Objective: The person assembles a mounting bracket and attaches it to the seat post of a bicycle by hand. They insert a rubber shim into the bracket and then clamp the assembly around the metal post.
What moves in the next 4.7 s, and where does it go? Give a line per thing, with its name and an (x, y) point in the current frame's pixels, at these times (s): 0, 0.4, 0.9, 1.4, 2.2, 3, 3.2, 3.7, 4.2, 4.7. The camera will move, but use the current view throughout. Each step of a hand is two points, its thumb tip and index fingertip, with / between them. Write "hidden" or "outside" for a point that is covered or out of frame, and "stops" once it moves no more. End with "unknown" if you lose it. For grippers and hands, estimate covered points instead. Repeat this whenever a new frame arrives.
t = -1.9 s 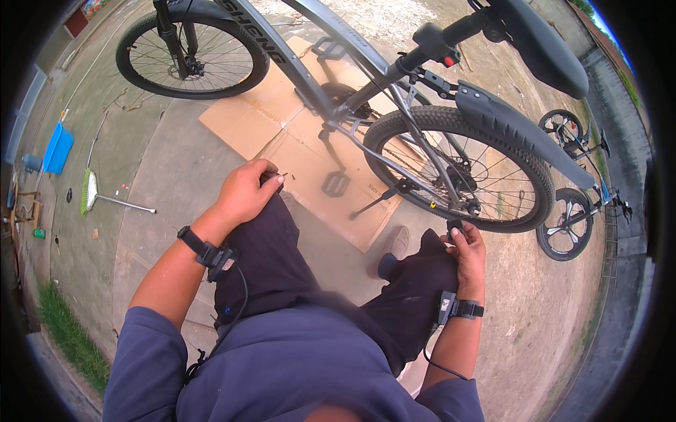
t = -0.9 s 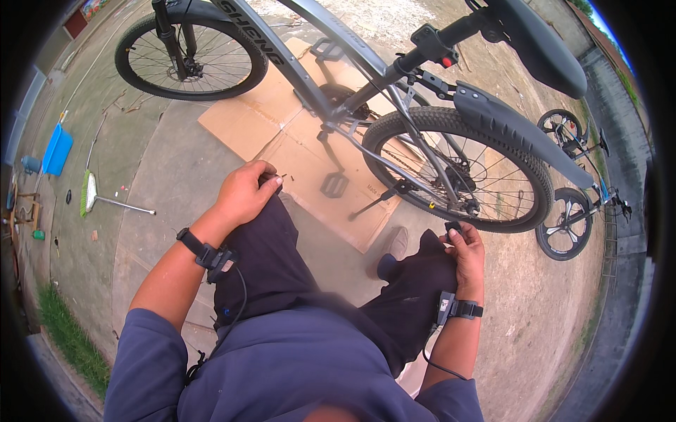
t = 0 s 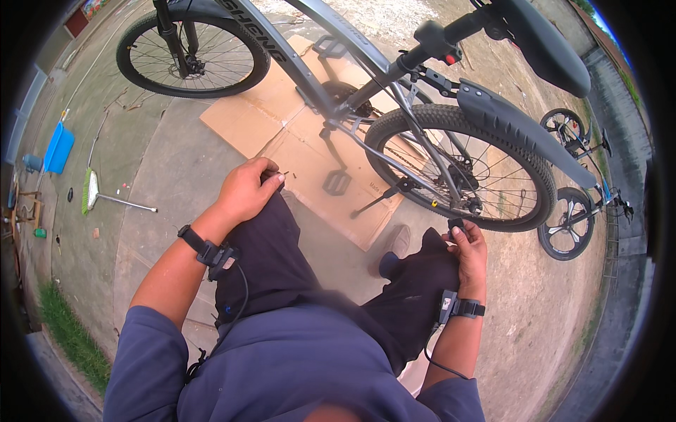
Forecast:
black rubber shim: (455, 224) (455, 225) (453, 229) (455, 225) (492, 130) hidden hidden hidden hidden (462, 54)
left hand: (280, 178)/(274, 171) (280, 178)/(273, 171) (279, 177)/(273, 170) (279, 178)/(273, 171) (374, 94)/(363, 69) (432, 64)/(428, 25) (428, 62)/(429, 23) (428, 64)/(433, 27) (426, 65)/(418, 28) (428, 65)/(416, 32)
right hand: (454, 227)/(456, 222) (454, 229)/(457, 222) (453, 229)/(456, 227) (453, 228)/(457, 222) (482, 143)/(496, 118) (466, 61)/(481, 33) (466, 55)/(478, 26) (465, 53)/(470, 38) (466, 50)/(471, 30) (466, 56)/(468, 37)

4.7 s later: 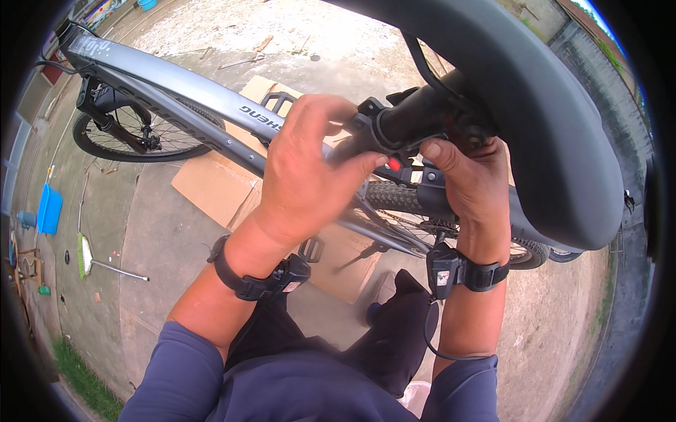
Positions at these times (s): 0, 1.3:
right hand: (424, 150)/(431, 101) (409, 150)/(431, 106)

